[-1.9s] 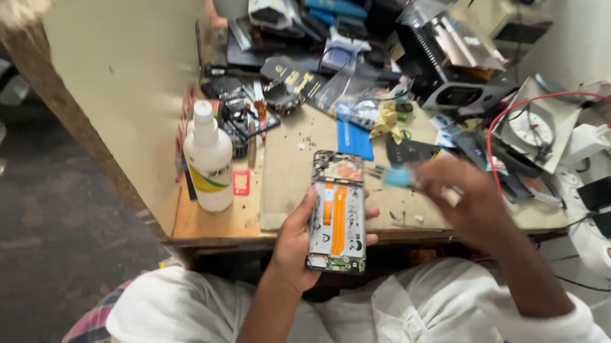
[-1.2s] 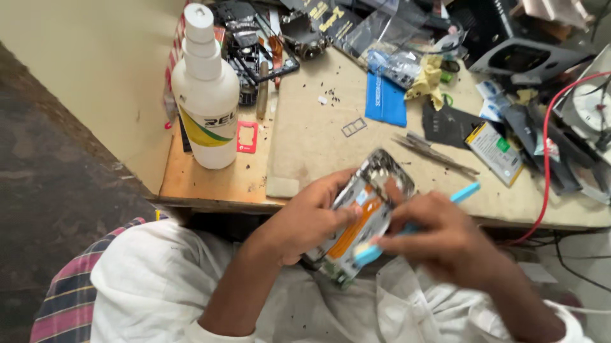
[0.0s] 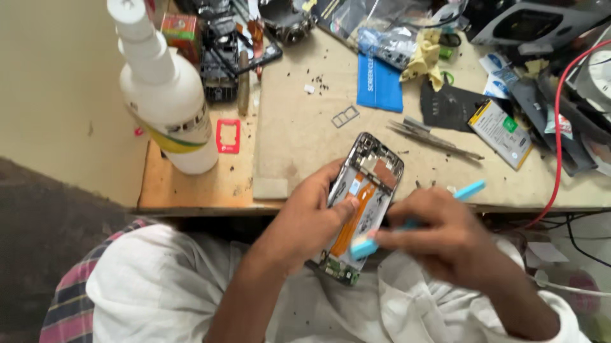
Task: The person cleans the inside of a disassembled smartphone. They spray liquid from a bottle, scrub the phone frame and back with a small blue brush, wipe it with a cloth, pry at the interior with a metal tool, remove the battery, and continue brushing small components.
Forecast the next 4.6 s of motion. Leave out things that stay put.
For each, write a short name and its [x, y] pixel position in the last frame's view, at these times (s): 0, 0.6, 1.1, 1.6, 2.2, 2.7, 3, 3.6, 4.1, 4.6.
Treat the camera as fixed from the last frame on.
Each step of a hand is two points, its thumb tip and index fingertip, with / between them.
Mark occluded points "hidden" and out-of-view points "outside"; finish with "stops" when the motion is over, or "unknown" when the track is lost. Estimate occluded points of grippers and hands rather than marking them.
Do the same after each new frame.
disassembled smartphone: [359, 209] [371, 198] [393, 190] [393, 243] [393, 263] [395, 267] [393, 268] [383, 212] [374, 213] [358, 203]
blue toothbrush: [418, 220] [436, 197] [472, 189] [460, 178] [468, 199] [439, 235] [464, 218] [449, 269] [444, 258] [435, 263]
left hand: [358, 199]/[365, 166] [371, 190]/[378, 161] [382, 168]/[401, 157] [343, 166]/[427, 207] [355, 194]/[430, 230] [361, 201]/[426, 235] [358, 202]/[421, 245] [314, 194]/[393, 188] [308, 199]/[392, 194] [284, 198]/[366, 172]
right hand: [416, 231]/[384, 217] [417, 215]/[396, 206] [457, 202]/[437, 183] [430, 239]/[395, 220] [440, 258]/[395, 260] [447, 262]/[402, 262] [423, 279]/[383, 275] [431, 305]/[390, 276] [421, 295]/[387, 274] [404, 286]/[379, 267]

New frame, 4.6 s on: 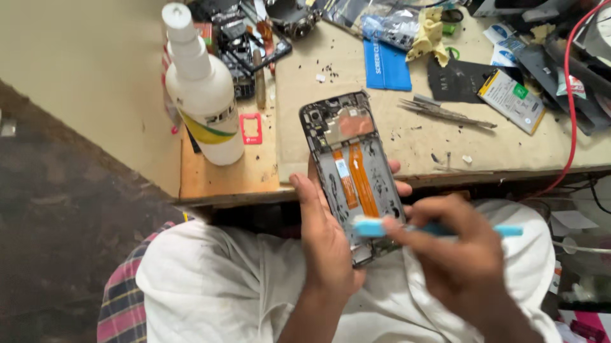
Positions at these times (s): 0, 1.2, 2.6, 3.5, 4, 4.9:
disassembled smartphone: [355, 177] [439, 71] [339, 142] [319, 142] [312, 138] [295, 153]
blue toothbrush: [437, 230] [476, 192] [517, 66] stops
metal tweezers: [447, 113] [447, 113] [447, 113] [466, 106] [409, 198] [406, 204]
left hand: [286, 178]/[361, 148] [424, 101]/[424, 56] [310, 135]/[352, 125] [300, 166]/[325, 126] [307, 164]/[333, 131] [289, 147]/[328, 137]
right hand: [408, 252]/[380, 234] [454, 211]/[464, 177] [382, 174]/[379, 159] [479, 125]/[477, 105] [415, 210]/[409, 201] [399, 210]/[401, 200]

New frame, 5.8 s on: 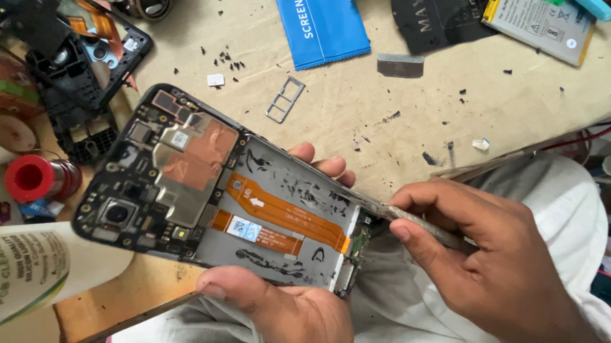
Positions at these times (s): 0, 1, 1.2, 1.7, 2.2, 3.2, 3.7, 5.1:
disassembled smartphone: [234, 198] [257, 181] [234, 196] [352, 236] [396, 264] [401, 263] [404, 260] [425, 277]
metal tweezers: [420, 225] [417, 206] [418, 219] [517, 119] [442, 232] [440, 253] stops
left hand: [202, 293]/[255, 157] [183, 240]/[272, 144] [194, 281]/[259, 143] [341, 237]/[322, 164] [378, 248]/[374, 189] [386, 245]/[382, 203] [382, 242]/[385, 206] [408, 268]/[390, 201]
right hand: [400, 232]/[402, 208] [417, 225]/[404, 188] [408, 239]/[407, 202] [494, 181]/[451, 139] [462, 246]/[446, 204] [450, 261]/[440, 225] [445, 267]/[430, 228] [469, 261]/[445, 231]

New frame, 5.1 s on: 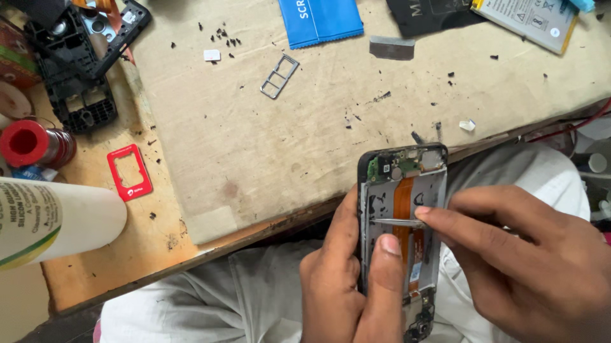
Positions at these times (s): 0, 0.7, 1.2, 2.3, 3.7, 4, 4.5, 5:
disassembled smartphone: [405, 243] [406, 246] [405, 247] [398, 242] [362, 153] [369, 167] [367, 156] [372, 157]
metal tweezers: [420, 224] [413, 220] [423, 209] [406, 205] [445, 4] stops
left hand: [389, 234]/[375, 175] [396, 219]/[388, 181] [404, 221]/[393, 181] [403, 221]/[390, 173] [316, 68]/[328, 137] [323, 111]/[333, 81] [324, 84]/[334, 97] [342, 118]/[349, 126]
right hand: [448, 237]/[426, 206] [446, 242]/[417, 206] [443, 226]/[427, 194] [431, 221]/[416, 190] [383, 61]/[371, 15] [376, 81]/[361, 39] [381, 75]/[365, 33] [383, 73]/[367, 30]

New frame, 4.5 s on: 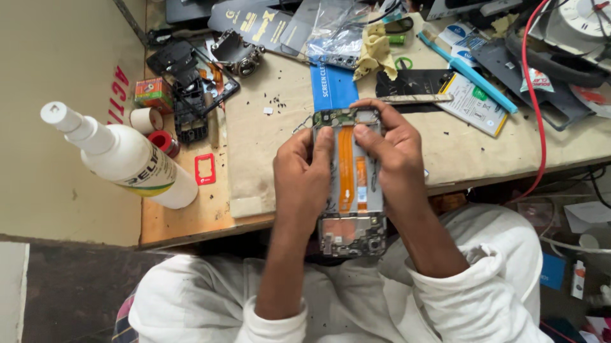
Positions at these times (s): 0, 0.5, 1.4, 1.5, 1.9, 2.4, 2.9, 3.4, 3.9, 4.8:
disassembled smartphone: [349, 183] [350, 182] [347, 183] [348, 182] [346, 183] [347, 185] [398, 169] [359, 297] [343, 196] [301, 148]
crumpled yellow cloth: [374, 51] [374, 51] [374, 51] [374, 51] [374, 51] [374, 51] [374, 51] [374, 51] [374, 51] [306, 131]
left hand: [328, 135]/[335, 145] [335, 155]/[341, 163] [334, 149]/[344, 153] [326, 157]/[338, 176] [331, 161]/[339, 178] [335, 161]/[342, 174] [313, 266]/[325, 187] [229, 230]/[290, 167] [308, 302]/[249, 193] [226, 104]/[301, 91]
right hand: [357, 132]/[351, 109] [357, 131]/[351, 108] [355, 131]/[351, 107] [359, 129]/[355, 106] [354, 134]/[351, 109] [356, 134]/[352, 109] [462, 147]/[481, 113] [404, 315]/[401, 267] [407, 188]/[410, 167] [328, 136]/[317, 123]

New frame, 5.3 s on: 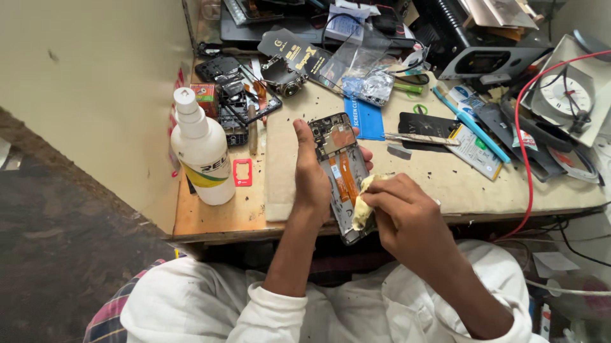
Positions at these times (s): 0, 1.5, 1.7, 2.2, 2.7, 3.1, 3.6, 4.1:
disassembled smartphone: [344, 177] [345, 175] [342, 166] [345, 174] [342, 163] [337, 158] [341, 167] [340, 176]
crumpled yellow cloth: [366, 202] [355, 189] [335, 175] [345, 220] [330, 176] [326, 175] [328, 192] [430, 171]
right hand: [377, 209]/[367, 200] [355, 192]/[357, 176] [337, 195]/[331, 179] [362, 238]/[345, 218] [332, 191]/[331, 176] [333, 188]/[330, 176] [336, 198]/[331, 185] [432, 170]/[412, 144]

